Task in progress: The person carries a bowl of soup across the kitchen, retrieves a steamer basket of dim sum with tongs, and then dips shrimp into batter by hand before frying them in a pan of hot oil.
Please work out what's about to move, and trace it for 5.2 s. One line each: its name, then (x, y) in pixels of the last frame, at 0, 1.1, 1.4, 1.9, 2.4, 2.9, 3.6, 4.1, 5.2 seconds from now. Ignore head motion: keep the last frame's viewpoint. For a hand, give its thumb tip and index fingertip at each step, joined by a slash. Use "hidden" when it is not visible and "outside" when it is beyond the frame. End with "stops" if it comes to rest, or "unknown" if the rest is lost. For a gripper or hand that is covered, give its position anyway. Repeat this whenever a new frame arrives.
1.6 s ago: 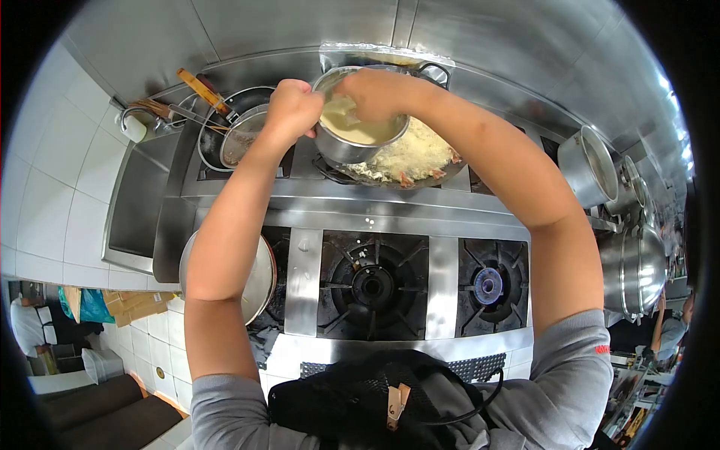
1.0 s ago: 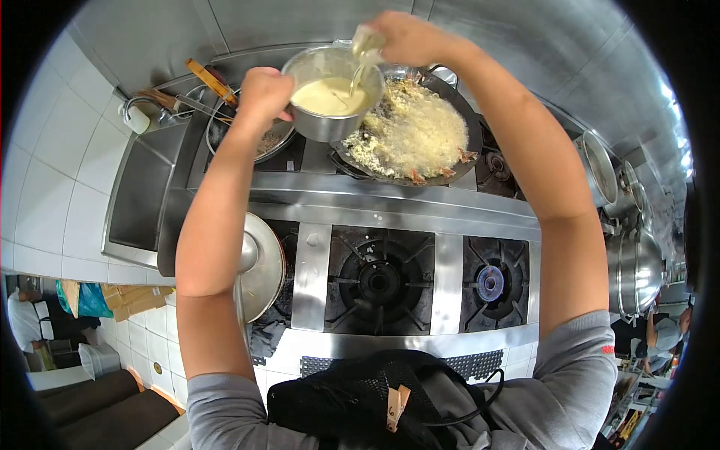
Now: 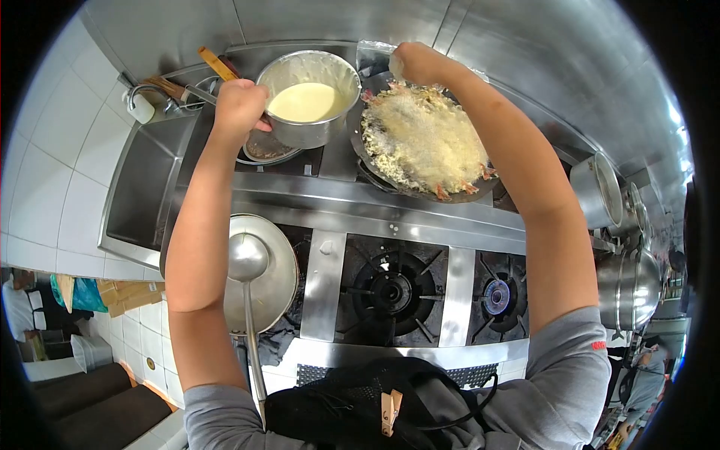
steel pot of batter: (308, 98) (363, 96) (345, 93) (346, 97) (393, 106) (405, 103) (364, 100) (372, 103) (393, 100)
left hand: (267, 86)/(269, 92) (328, 78)/(327, 84) (309, 77)/(308, 85) (310, 82)/(310, 88) (360, 83)/(358, 90) (371, 80)/(370, 88) (332, 81)/(331, 87) (339, 84)/(337, 90) (356, 77)/(358, 85)
right hand: (406, 68)/(399, 63) (453, 51)/(440, 46) (442, 51)/(434, 46) (435, 54)/(431, 48) (400, 106)/(395, 100) (454, 67)/(442, 58) (477, 59)/(467, 54) (469, 61)/(462, 55) (449, 66)/(432, 51)

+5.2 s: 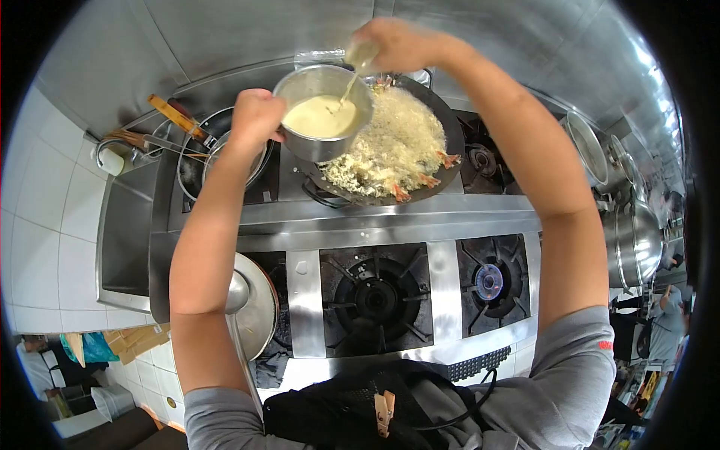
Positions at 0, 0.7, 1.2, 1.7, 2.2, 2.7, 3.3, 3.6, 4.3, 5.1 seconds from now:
steel pot of batter: (323, 112) (268, 118) (276, 123) (315, 121) (281, 111) (249, 107) (268, 113) (275, 112) (284, 115) (339, 116)
left hand: (281, 100)/(285, 107) (226, 111)/(229, 117) (234, 114)/(237, 121) (275, 106)/(277, 113) (241, 99)/(243, 106) (211, 102)/(214, 108) (229, 104)/(231, 111) (236, 103)/(238, 110) (248, 105)/(250, 112) (296, 97)/(298, 106)
right hand: (370, 63)/(350, 52) (392, 93)/(376, 86) (378, 110)/(366, 106) (311, 129)/(299, 111) (333, 71)/(318, 62) (339, 57)/(335, 54) (377, 50)/(374, 47) (367, 49)/(361, 44) (347, 43)/(343, 37) (409, 60)/(392, 52)

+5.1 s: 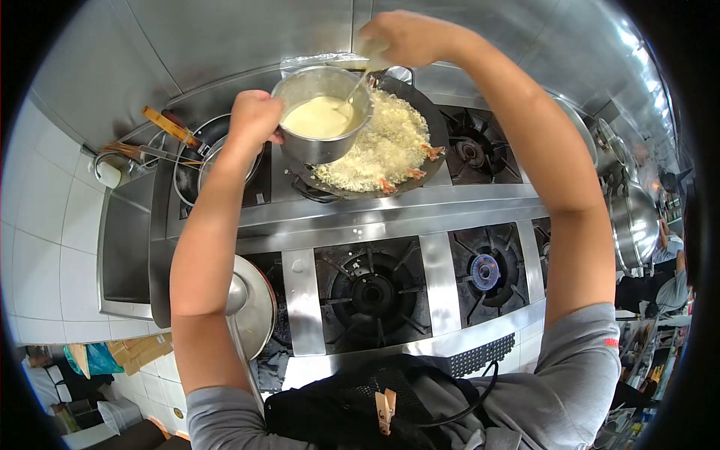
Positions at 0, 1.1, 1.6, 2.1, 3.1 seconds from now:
steel pot of batter: (322, 115) (251, 138) (232, 178) (280, 203) (250, 164)
left hand: (281, 100)/(283, 108) (215, 134)/(217, 141) (186, 178)/(190, 185) (227, 197)/(233, 205) (201, 161)/(208, 166)
right hand: (382, 57)/(367, 51) (389, 62)/(388, 62) (357, 47)/(352, 45) (344, 96)/(343, 93) (372, 96)/(355, 95)

